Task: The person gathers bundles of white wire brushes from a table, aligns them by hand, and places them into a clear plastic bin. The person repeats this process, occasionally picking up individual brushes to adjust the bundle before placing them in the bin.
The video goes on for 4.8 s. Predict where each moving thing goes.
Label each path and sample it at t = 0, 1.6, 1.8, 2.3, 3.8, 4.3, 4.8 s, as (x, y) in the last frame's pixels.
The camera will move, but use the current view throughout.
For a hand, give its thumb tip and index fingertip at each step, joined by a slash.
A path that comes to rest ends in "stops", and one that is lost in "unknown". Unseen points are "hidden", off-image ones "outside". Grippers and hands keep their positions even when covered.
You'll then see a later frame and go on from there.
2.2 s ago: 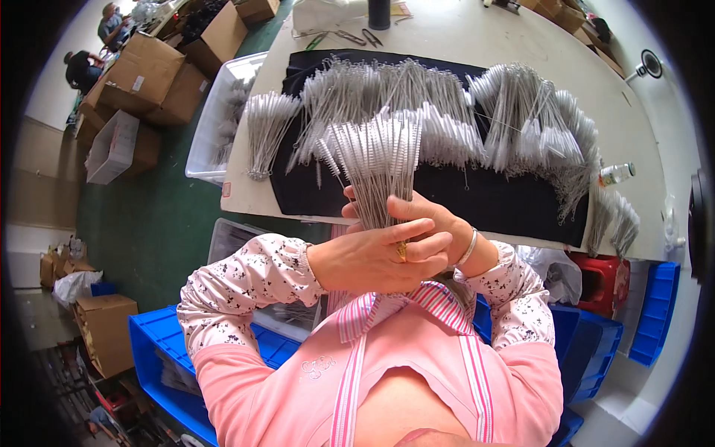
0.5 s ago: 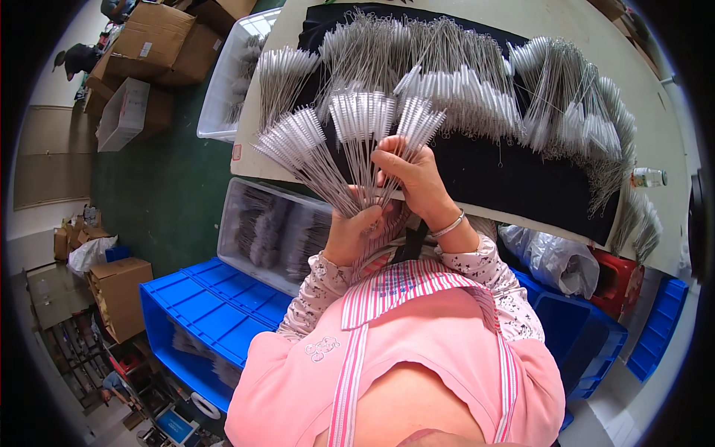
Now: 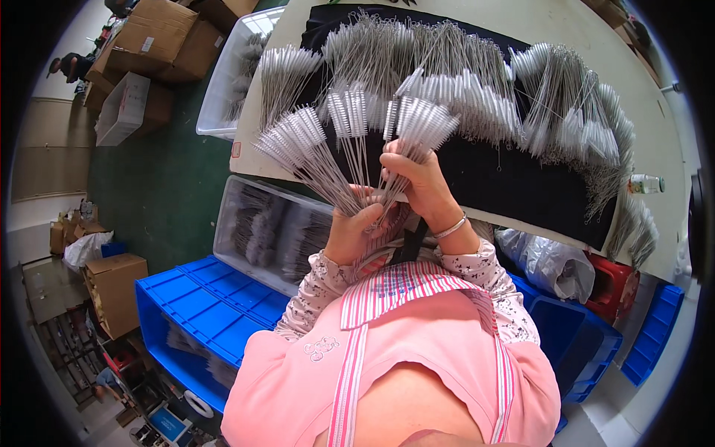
large bundle of white wire brushes: (357, 151) (373, 152) (377, 150) (399, 169) (354, 111) (313, 152) (238, 140)
small bundle of white wire brushes: (283, 82) (283, 82) (283, 82) (283, 82) (281, 147) hidden hidden
left hand: (380, 207)/(373, 193) (382, 209)/(385, 189) (384, 214)/(391, 200) (375, 239)/(387, 231) (326, 169)/(324, 141) (341, 167)/(326, 139) (246, 110)/(257, 110)
right hand: (385, 157)/(389, 153) (385, 165)/(383, 152) (385, 166)/(380, 149) (376, 210)/(356, 168) (329, 129)/(338, 131) (326, 156)/(323, 130) (250, 165)/(243, 121)

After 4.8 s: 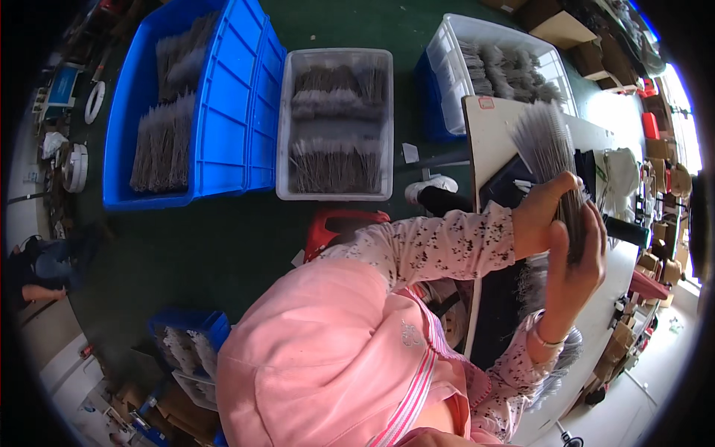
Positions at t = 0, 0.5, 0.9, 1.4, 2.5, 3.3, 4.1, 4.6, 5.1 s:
large bundle of white wire brushes: (556, 173) (526, 129) (515, 141) (520, 119) (349, 47) (365, 49) (383, 50) hidden hidden
left hand: (577, 181)/(577, 193) (531, 103)/(548, 112) (533, 121)/(548, 131) (512, 154)/(531, 151) (342, 103)/(325, 100) (350, 95)/(319, 81) (332, 160)/(319, 152) (377, 80)/(362, 68) (559, 216)/(563, 169)
right hand: (561, 222)/(587, 207) (559, 113)/(558, 107) (545, 134)/(546, 143) (484, 198)/(526, 162) (450, 107)/(466, 111) (447, 116)/(466, 110) (444, 105)/(462, 114) (433, 115)/(444, 109) (553, 271)/(562, 272)

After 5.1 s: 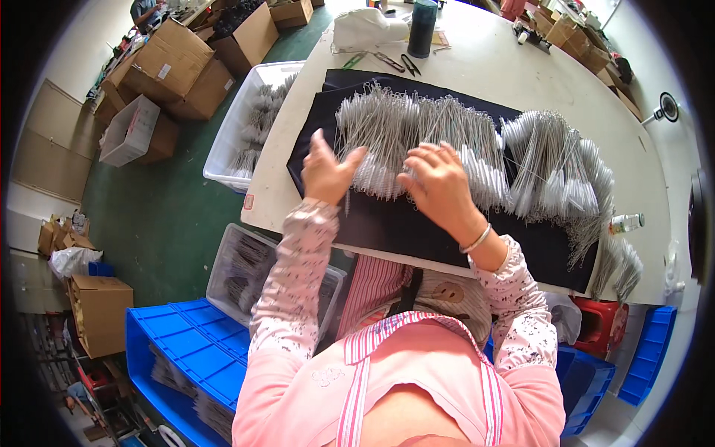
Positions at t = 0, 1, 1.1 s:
left hand: (358, 151)/(317, 133) (350, 134)/(344, 129) (352, 133)/(348, 128)
right hand: (401, 180)/(408, 166) (376, 129)/(385, 122) (380, 125)/(392, 117)

